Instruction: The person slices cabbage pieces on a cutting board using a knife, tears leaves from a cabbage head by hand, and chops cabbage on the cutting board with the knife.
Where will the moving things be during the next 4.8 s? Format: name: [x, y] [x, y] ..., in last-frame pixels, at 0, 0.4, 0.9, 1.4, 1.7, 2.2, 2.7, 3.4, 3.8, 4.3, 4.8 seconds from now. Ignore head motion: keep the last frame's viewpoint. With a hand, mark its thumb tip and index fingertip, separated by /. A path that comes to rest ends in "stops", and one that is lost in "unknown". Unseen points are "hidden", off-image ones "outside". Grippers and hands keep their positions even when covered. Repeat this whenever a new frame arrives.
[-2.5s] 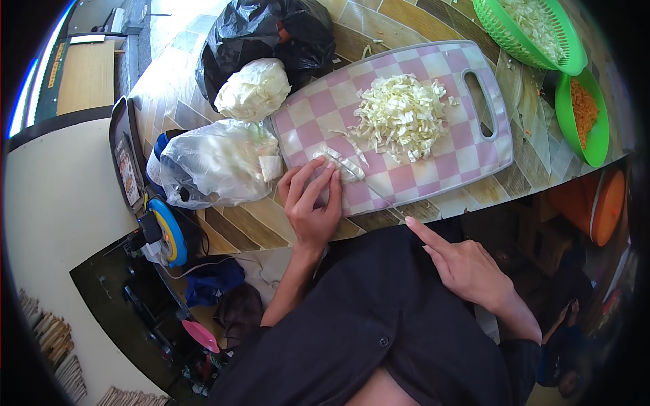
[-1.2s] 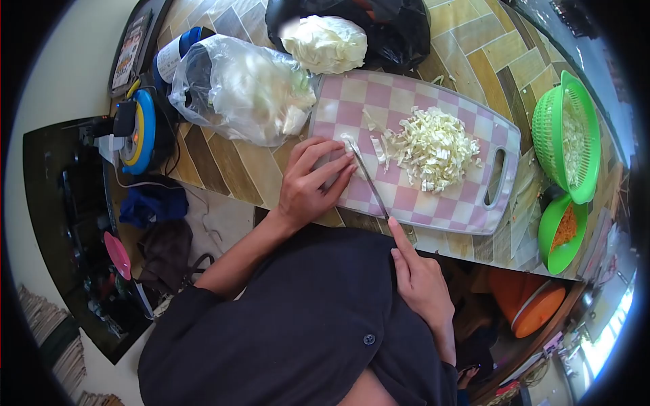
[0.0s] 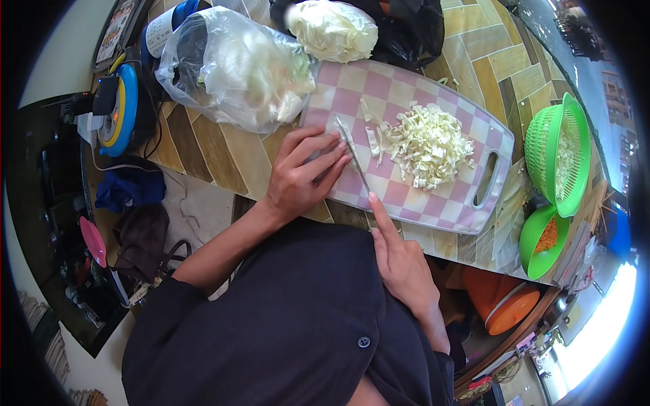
kitchen knife with wooden handle: [363, 177] [359, 173] [362, 177] [376, 207] [380, 212] [418, 217] [425, 212] [421, 207] [415, 211] [408, 216] [397, 204]
small bunch of cabbage strips: [340, 139] [340, 139] [340, 139] [344, 143] [347, 146] [357, 156] [367, 156] [369, 156] [366, 161] [367, 154] [360, 151]
left hand: [342, 159]/[343, 146] [341, 160]/[342, 148] [341, 159]/[343, 147] [340, 158]/[345, 147] [339, 161]/[345, 146] [341, 162]/[363, 148] [366, 142]/[388, 127] [369, 151]/[379, 145] [364, 148]/[368, 140] [346, 170]/[360, 156] [356, 136]/[366, 122]
right hand: [373, 234]/[374, 191] [372, 231]/[371, 188] [373, 235]/[373, 193] [391, 267]/[391, 229] [395, 273]/[396, 235] [418, 273]/[429, 235] [422, 267]/[435, 229] [416, 263]/[430, 227] unknown

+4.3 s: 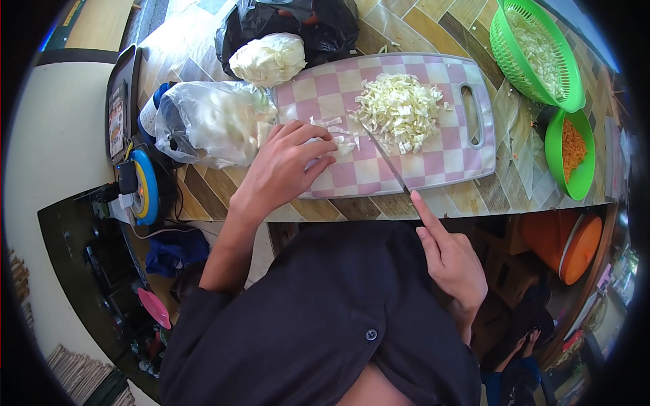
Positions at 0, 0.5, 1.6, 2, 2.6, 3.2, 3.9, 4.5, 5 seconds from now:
kitchen knife with wooden handle: [399, 180] [383, 174] [404, 173] [411, 174] [412, 174] [433, 157] [398, 174] [387, 184] [383, 180]
small bunch of cabbage strips: [338, 142] [332, 143] [342, 140] [351, 143] [355, 143] [337, 146] [341, 143] [349, 143] [348, 142]
left hand: [327, 163]/[332, 146] [322, 131]/[325, 116] [349, 146]/[347, 129] [356, 148]/[355, 135] [358, 150]/[362, 130] [336, 133]/[337, 121] [337, 159]/[340, 141] [344, 156]/[349, 141] [342, 153]/[346, 141]
right hand: [421, 233]/[415, 191] [408, 223]/[399, 180] [423, 228]/[420, 185] [427, 231]/[427, 186] [427, 232]/[428, 187] [442, 220]/[451, 176] [415, 229]/[414, 184] [409, 236]/[403, 193] [407, 232]/[399, 189]

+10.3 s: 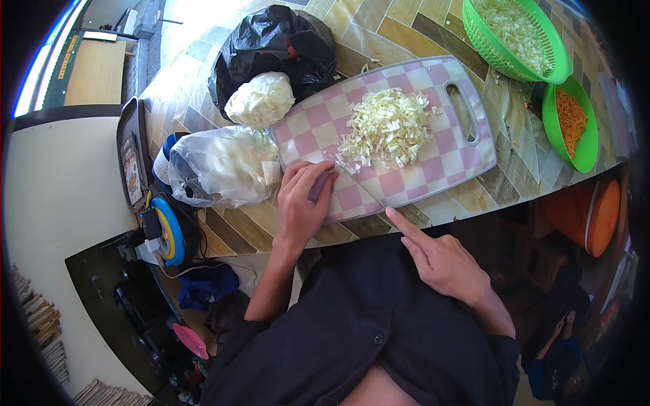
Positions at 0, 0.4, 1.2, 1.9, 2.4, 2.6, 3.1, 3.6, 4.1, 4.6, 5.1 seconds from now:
kitchen knife with wooden handle: [375, 199] [375, 197] [425, 179] [430, 178] [431, 157] [428, 145] [378, 89] [361, 72] [351, 44] outside outside
cabbage head: [260, 100] [260, 100] [260, 100] [260, 100] [267, 98] [266, 96] [263, 98] [250, 97] [316, 111] [330, 80] [376, 33]
large cabbage leaf: hidden hidden hidden hidden hidden hidden hidden hidden hidden [253, 76] [279, 6]
left hand: [331, 177]/[329, 162] [330, 172]/[328, 161] [387, 175]/[388, 141] [370, 154]/[361, 108] [271, 92]/[259, 73] [266, 82]/[256, 73] [255, 76]/[249, 69] [278, 107]/[234, 63] [309, 120]/[268, 79] [248, 54]/[265, 35] [306, 9]/outside
right hand: [407, 244]/[392, 204] [407, 242]/[392, 203] [451, 224]/[449, 183] [447, 225]/[432, 207] [441, 212]/[430, 191] [439, 209]/[426, 193] [377, 149]/[386, 163] [346, 149]/[367, 146] [318, 158]/[339, 103] [342, 96]/[354, 50] [402, 26]/outside

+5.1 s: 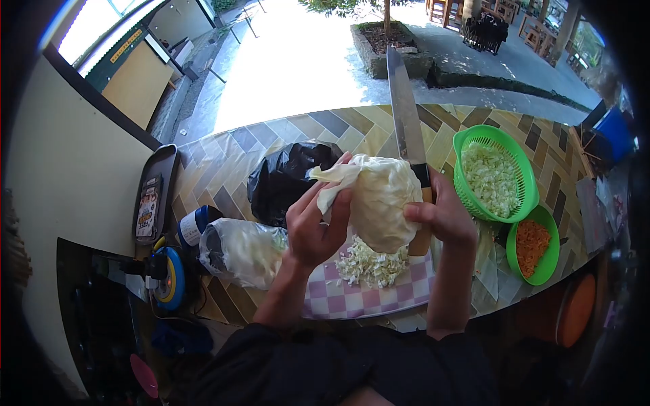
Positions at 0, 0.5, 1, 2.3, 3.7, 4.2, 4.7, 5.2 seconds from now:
kitchen knife with wooden handle: [410, 137] [405, 132] [401, 135] [404, 143] [396, 138] [272, 167] [268, 179] [366, 310]
cabbage head: [384, 202] [390, 203] [384, 207] [387, 221] [373, 197] [288, 206] [281, 210] [290, 211]
large cabbage leaf: [335, 181] [374, 195] [337, 168] [316, 202] [194, 174] [182, 177] [174, 170] [175, 193]
left hand: [349, 189]/[350, 171] [369, 214]/[360, 163] [340, 190]/[336, 172] [332, 181]/[355, 179] [210, 160]/[206, 132] [143, 201]/[172, 146] [156, 191]/[148, 156] [151, 196]/[153, 177]
right hand: [399, 210]/[393, 167] [416, 204]/[392, 165] [404, 210]/[388, 167] [415, 241]/[397, 177] [376, 205]/[384, 172] [279, 229]/[298, 197] [272, 221]/[296, 200] [382, 334]/[386, 338]

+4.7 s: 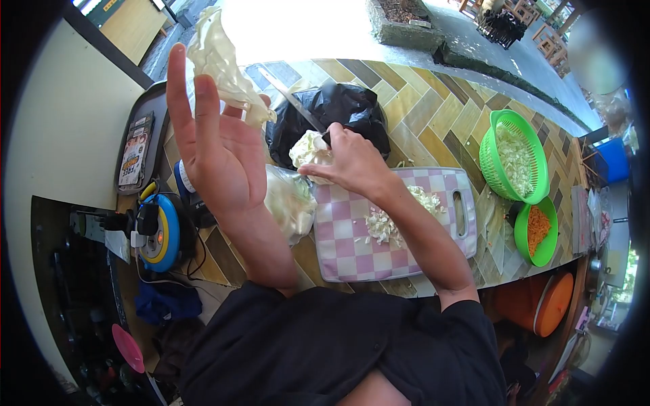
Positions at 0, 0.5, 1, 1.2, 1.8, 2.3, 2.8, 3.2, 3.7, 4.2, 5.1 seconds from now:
kitchen knife with wooden handle: [307, 115] [395, 272] [405, 254] [409, 250] [391, 249] [414, 254] [425, 262] [432, 257] [416, 257] [396, 244] [429, 242]
large cabbage leaf: [223, 69] [209, 107] [208, 110] [214, 111] [213, 110] [219, 110] [222, 110] [223, 109] [223, 109] [218, 108] [402, 167]
left hand: [192, 92]/[178, 50] [174, 105]/[181, 79] [172, 103]/[184, 82] [177, 102]/[191, 86] [181, 100]/[191, 76] [188, 94]/[198, 75] [189, 94]/[203, 74] [183, 94]/[206, 82] [181, 93]/[209, 80] [182, 90]/[202, 72] [392, 152]/[378, 92]
right hand: [307, 164]/[335, 143] [416, 297]/[415, 302] [416, 279]/[417, 294] [420, 278]/[416, 296] [403, 271]/[398, 291] [424, 281]/[418, 298] [436, 283]/[440, 288] [444, 284]/[440, 298] [425, 281]/[423, 294] [400, 268]/[390, 282] [429, 281]/[437, 267]

